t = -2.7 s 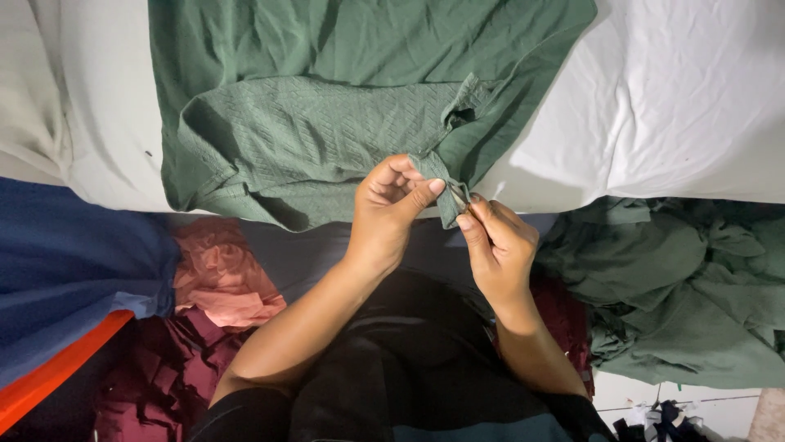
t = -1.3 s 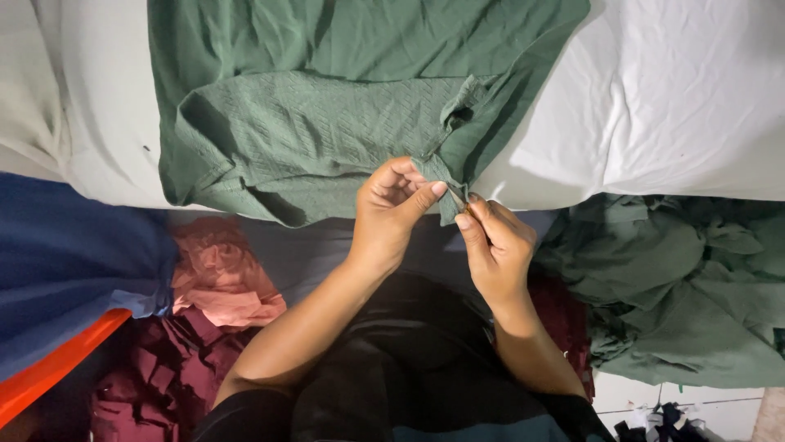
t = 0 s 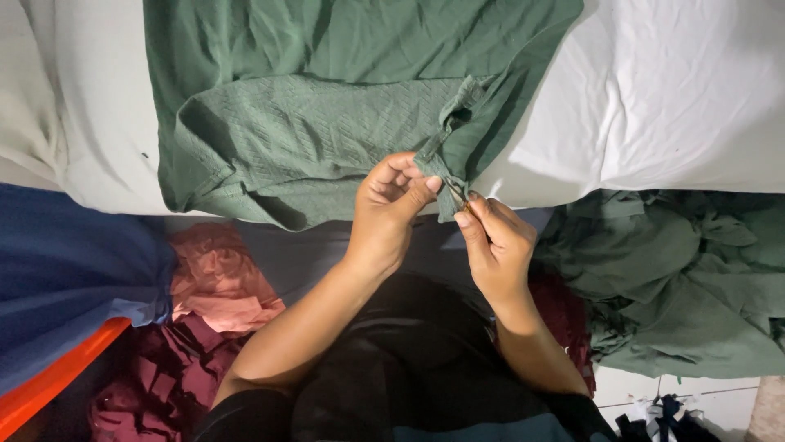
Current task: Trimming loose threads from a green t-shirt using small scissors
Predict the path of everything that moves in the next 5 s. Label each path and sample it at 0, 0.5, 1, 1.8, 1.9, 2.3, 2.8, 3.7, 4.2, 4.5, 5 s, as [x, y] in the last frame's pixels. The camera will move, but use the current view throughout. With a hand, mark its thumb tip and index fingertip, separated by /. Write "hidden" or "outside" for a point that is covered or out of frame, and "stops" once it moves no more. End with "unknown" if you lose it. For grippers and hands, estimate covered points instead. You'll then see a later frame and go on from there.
left hand: [433, 179]/[423, 165] [430, 177]/[419, 164] [431, 178]/[420, 165] [433, 181]/[422, 167] [435, 181]/[424, 167] [433, 178]/[422, 165] [409, 192]/[389, 164] [441, 440]/[488, 427] [401, 141]/[370, 91] [400, 141]/[395, 128] [414, 152]/[399, 133]

